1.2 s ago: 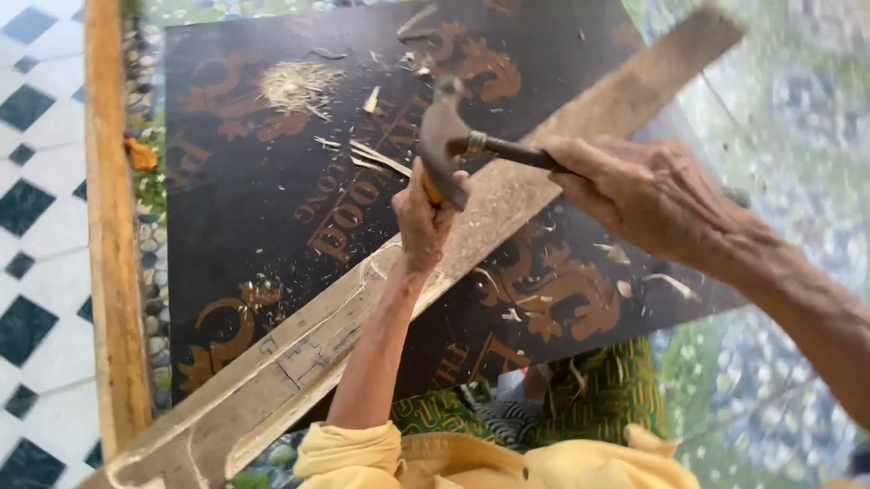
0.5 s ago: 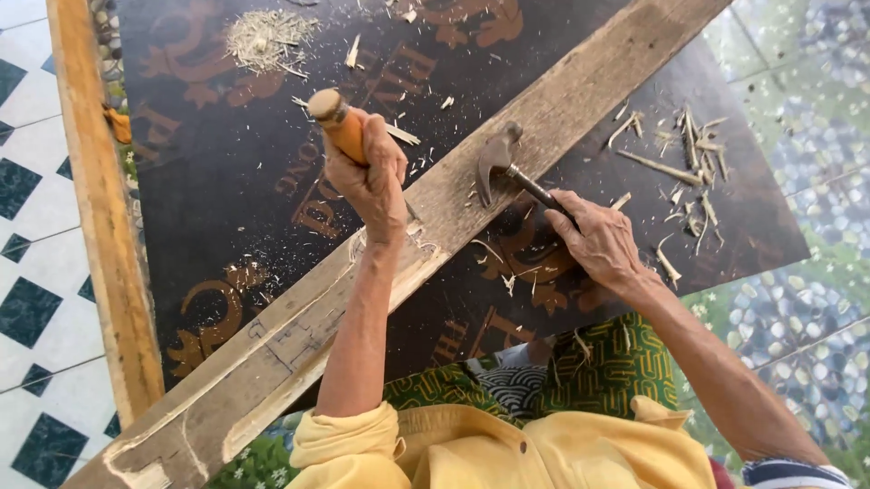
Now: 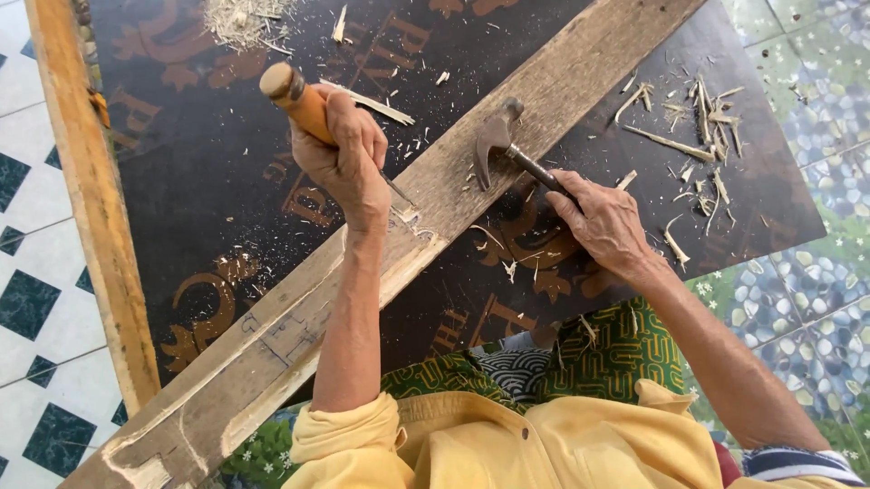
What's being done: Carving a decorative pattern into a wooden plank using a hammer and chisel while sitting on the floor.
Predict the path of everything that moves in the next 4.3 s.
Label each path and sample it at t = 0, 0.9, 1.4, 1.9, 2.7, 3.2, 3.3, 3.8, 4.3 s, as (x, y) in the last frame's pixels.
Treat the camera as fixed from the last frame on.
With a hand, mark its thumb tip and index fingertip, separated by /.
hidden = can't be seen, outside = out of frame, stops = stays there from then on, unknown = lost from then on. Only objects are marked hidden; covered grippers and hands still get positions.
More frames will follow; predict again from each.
claw hammer with black handle: (525, 162) (523, 162) (863, 79) (785, 145) (580, 59) (538, 179) stops
chisel with orange wooden handle: (319, 121) (340, 122) (396, 131) (410, 136) (401, 140) (294, 124) (295, 119) (323, 127) (343, 130)
left hand: (339, 111)/(343, 101) (371, 109)/(375, 109) (431, 129)/(402, 94) (441, 126)/(412, 97) (429, 131)/(411, 104) (308, 102)/(341, 131) (310, 108)/(343, 121) (348, 116)/(358, 122) (374, 120)/(379, 120)
right hand: (553, 195)/(549, 173) (553, 197)/(551, 174) (834, 5)/(818, 96) outside (594, 106)/(615, 130) (561, 209)/(574, 205) (560, 211)/(574, 206) (560, 211)/(578, 211) (561, 212)/(580, 214)

